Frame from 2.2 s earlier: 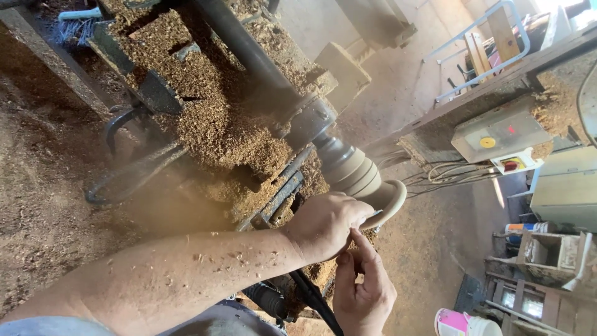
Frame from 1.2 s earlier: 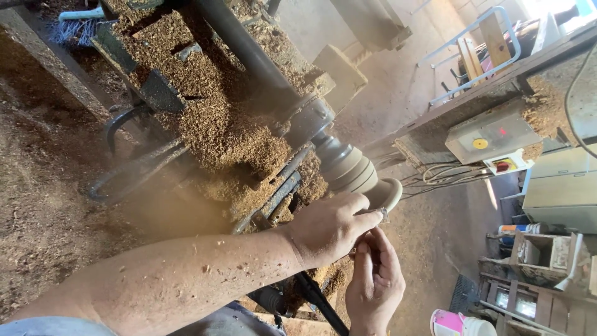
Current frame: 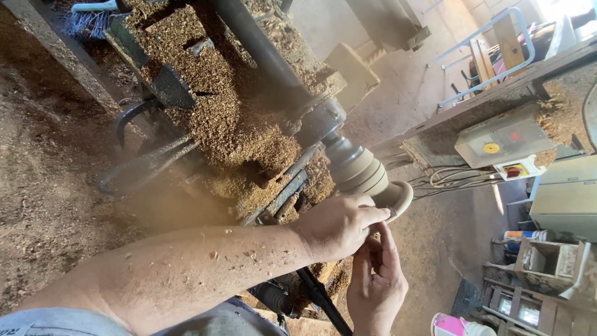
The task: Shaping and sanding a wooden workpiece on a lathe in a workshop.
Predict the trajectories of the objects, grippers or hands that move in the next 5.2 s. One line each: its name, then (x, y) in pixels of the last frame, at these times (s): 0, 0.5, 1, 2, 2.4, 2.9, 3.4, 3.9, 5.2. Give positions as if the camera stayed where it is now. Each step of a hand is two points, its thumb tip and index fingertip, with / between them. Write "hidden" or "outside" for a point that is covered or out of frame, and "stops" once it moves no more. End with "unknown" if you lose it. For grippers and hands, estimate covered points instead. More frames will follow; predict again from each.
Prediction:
small folded piece of sandpaper: (389, 215) (394, 221) (389, 219) (381, 210) (382, 211) (383, 217) (392, 237) (395, 245) (387, 219)
left hand: (370, 224)/(387, 210) (376, 229)/(393, 219) (371, 227)/(388, 210) (371, 208)/(367, 217) (370, 210)/(361, 223) (372, 220)/(364, 230) (391, 247)/(392, 246) (371, 242)/(403, 234) (368, 233)/(387, 214)
right hand: (364, 249)/(381, 220) (369, 251)/(383, 222) (363, 248)/(381, 219) (358, 251)/(360, 233) (357, 249)/(359, 236) (364, 245)/(368, 232) (397, 248)/(378, 241) (404, 246)/(388, 250) (396, 218)/(424, 215)

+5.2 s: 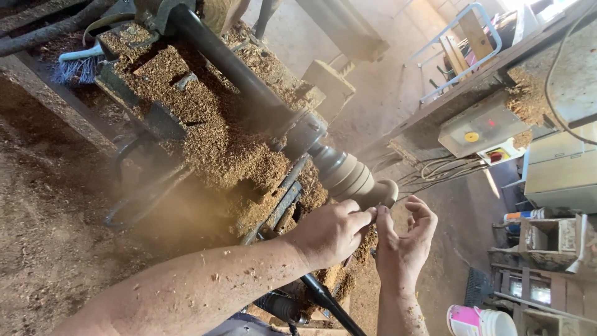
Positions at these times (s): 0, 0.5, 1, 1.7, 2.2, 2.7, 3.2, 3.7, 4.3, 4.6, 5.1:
small folded piece of sandpaper: (375, 213) (383, 215) (382, 209) (373, 213) (381, 213) (373, 212) (382, 216) (385, 221) (382, 210) (386, 217) (397, 254)
left hand: (359, 228)/(374, 209) (368, 228)/(385, 213) (362, 231)/(379, 210) (362, 229)/(374, 213) (363, 231)/(376, 218) (365, 229)/(375, 211) (371, 232)/(386, 215) (376, 235)/(400, 228) (364, 228)/(388, 207) (370, 230)/(392, 215) (388, 263)/(410, 245)
right hand: (383, 210)/(408, 205) (387, 216)/(380, 221) (386, 213)/(402, 214) (383, 212)/(407, 204) (391, 215)/(408, 208) (382, 211)/(405, 205) (386, 217)/(386, 220) (381, 218)/(380, 215) (385, 213)/(388, 219) (390, 218)/(390, 224) (397, 252)/(391, 254)

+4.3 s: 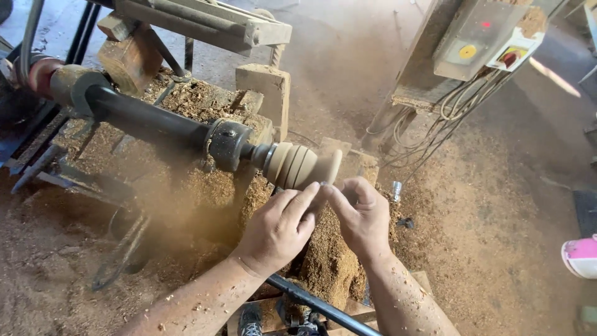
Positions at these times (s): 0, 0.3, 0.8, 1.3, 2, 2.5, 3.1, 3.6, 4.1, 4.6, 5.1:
small folded piece of sandpaper: (321, 188) (323, 193) (336, 229) (297, 200) (300, 187) (299, 192) (311, 192) (312, 192) (309, 193) (303, 193) (303, 193)
left hand: (312, 212)/(320, 183) (313, 213)/(323, 190) (316, 244)/(328, 218) (285, 213)/(295, 203) (291, 197)/(298, 191) (291, 197)/(290, 214) (296, 209)/(301, 206) (303, 215)/(307, 213) (301, 216)/(307, 214) (298, 209)/(298, 213) (294, 202)/(298, 206)
right hand: (325, 189)/(334, 194) (329, 193)/(334, 198) (346, 226)/(344, 230) (303, 242)/(316, 212) (287, 245)/(306, 210) (292, 243)/(310, 211) (305, 240)/(321, 216) (301, 239)/(307, 224) (298, 241)/(306, 219) (297, 241)/(312, 214) (295, 245)/(299, 234)

